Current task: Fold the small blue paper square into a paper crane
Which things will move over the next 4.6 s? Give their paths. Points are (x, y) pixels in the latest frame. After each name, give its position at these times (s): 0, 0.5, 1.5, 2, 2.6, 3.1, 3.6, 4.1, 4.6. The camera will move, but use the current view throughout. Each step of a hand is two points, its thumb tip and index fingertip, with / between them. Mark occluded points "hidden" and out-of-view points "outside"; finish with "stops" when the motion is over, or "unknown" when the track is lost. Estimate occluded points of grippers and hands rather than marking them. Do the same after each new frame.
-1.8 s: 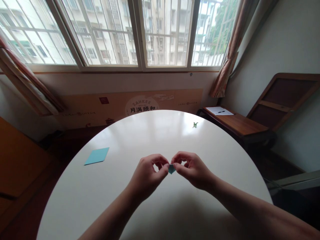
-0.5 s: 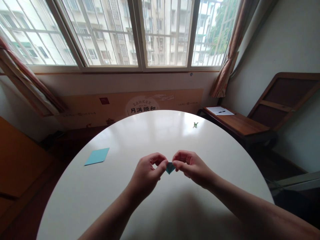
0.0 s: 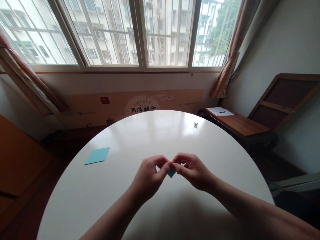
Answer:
folded blue origami paper: (171, 171) (170, 164) (170, 162) (171, 160) (171, 160) (169, 162) (167, 162) (168, 161) (171, 161)
left hand: (172, 163)/(172, 172) (168, 157)/(167, 167) (167, 162)/(168, 161) (170, 162)/(170, 161) (168, 162)/(170, 161) (169, 163)/(172, 162) (172, 165)/(171, 163) (170, 164)/(172, 163) (172, 163)/(173, 158)
right hand: (171, 165)/(172, 170) (170, 165)/(171, 167) (173, 160)/(171, 166) (174, 159)/(171, 162) (173, 158)/(170, 162) (172, 159)/(166, 163) (171, 162)/(165, 163) (172, 161)/(166, 163) (174, 158)/(170, 163)

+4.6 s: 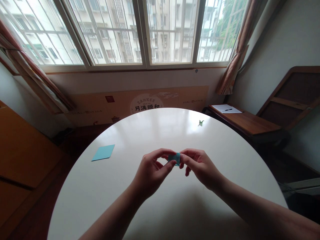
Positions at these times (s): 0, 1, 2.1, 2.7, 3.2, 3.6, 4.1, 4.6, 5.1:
left hand: (176, 161)/(177, 156) (177, 166)/(179, 154) (174, 160)/(174, 149) (175, 160)/(174, 150) (175, 162)/(169, 155) (173, 160)/(167, 162) (171, 156)/(165, 159) (171, 154)/(171, 157) (173, 155)/(167, 156)
right hand: (178, 156)/(174, 161) (181, 158)/(179, 156) (175, 164)/(176, 157) (178, 162)/(175, 159) (177, 163)/(172, 159) (176, 162)/(172, 160) (176, 163)/(173, 160) (178, 160)/(174, 157) (176, 162)/(172, 155)

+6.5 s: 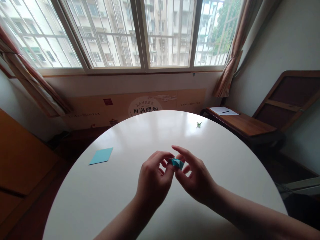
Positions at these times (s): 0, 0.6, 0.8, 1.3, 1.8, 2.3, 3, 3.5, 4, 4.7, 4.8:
left hand: (170, 162)/(175, 160) (176, 161)/(176, 163) (174, 157)/(174, 161) (176, 161)/(174, 161) (173, 161)/(175, 156) (172, 158)/(171, 157) (171, 160)/(170, 156) (171, 160)/(169, 154) (166, 151)/(168, 152) (171, 153)/(174, 161) (169, 152)/(173, 161)
right hand: (177, 169)/(172, 149) (179, 172)/(171, 148) (180, 171)/(173, 147) (179, 171)/(172, 148) (180, 166)/(177, 160) (178, 168)/(176, 165) (177, 169)/(175, 165) (176, 170)/(174, 168) (176, 169)/(175, 165) (176, 170)/(175, 168) (176, 170)/(175, 168)

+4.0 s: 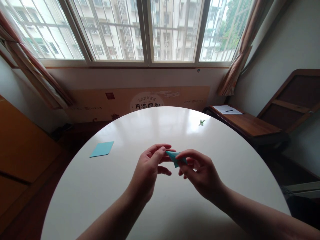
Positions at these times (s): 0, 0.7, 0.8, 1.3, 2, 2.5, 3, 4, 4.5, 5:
folded blue origami paper: (175, 158) (175, 159) (175, 159) (178, 158) (175, 160) (175, 156) (176, 158) (176, 161) (174, 162) (175, 165)
left hand: (168, 147)/(170, 148) (173, 149)/(176, 158) (171, 148)/(175, 157) (178, 153)/(175, 151) (177, 156)/(174, 154) (174, 159)/(173, 156) (173, 158)/(174, 155) (175, 155)/(175, 155) (175, 156)/(173, 155) (173, 159)/(168, 161)
right hand: (178, 165)/(177, 162) (177, 166)/(177, 164) (177, 166)/(177, 165) (178, 164)/(179, 164) (179, 158)/(178, 158) (178, 158)/(176, 155) (179, 157)/(177, 158) (177, 161)/(178, 160) (176, 163)/(177, 161) (174, 163)/(173, 166)

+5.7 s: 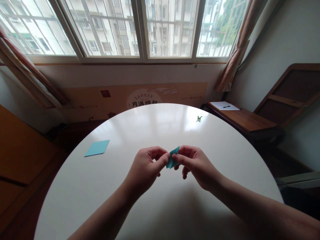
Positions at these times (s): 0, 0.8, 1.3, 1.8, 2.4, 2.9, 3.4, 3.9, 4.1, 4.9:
folded blue origami paper: (173, 158) (176, 158) (176, 160) (177, 161) (175, 166) (177, 166) (179, 162) stops
left hand: (170, 155)/(171, 162) (174, 155)/(174, 157) (174, 154)/(175, 156) (173, 155)/(175, 155) (170, 160)/(170, 163) (170, 164)/(172, 156) (167, 163)/(172, 160) (172, 158)/(172, 156) (172, 159)/(173, 160) (165, 159)/(165, 163)
right hand: (173, 157)/(172, 160) (174, 155)/(175, 152) (174, 156)/(174, 154) (174, 158)/(174, 156) (172, 164)/(174, 162) (172, 162)/(174, 161) (172, 164)/(174, 159) (175, 159)/(176, 156) (174, 160)/(176, 158) (174, 163)/(174, 161)

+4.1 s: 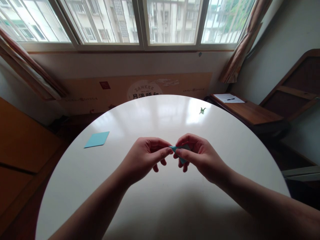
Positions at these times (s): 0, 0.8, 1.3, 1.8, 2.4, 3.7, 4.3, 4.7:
folded blue origami paper: (181, 152) (180, 152) (179, 154) (181, 151) (178, 149) (176, 151) (178, 145) (175, 154)
left hand: (173, 151)/(174, 152) (165, 151)/(165, 155) (170, 156)/(170, 161) (172, 149)/(171, 155) (170, 147)/(172, 153) (172, 150)/(172, 154) (168, 143)/(165, 146) (172, 155)/(166, 159)
right hand: (175, 152)/(177, 150) (175, 156)/(175, 154) (173, 159)/(173, 156) (174, 155)/(175, 152) (174, 152)/(176, 149) (174, 148)/(174, 153) (179, 142)/(178, 148) (173, 153)/(175, 158)

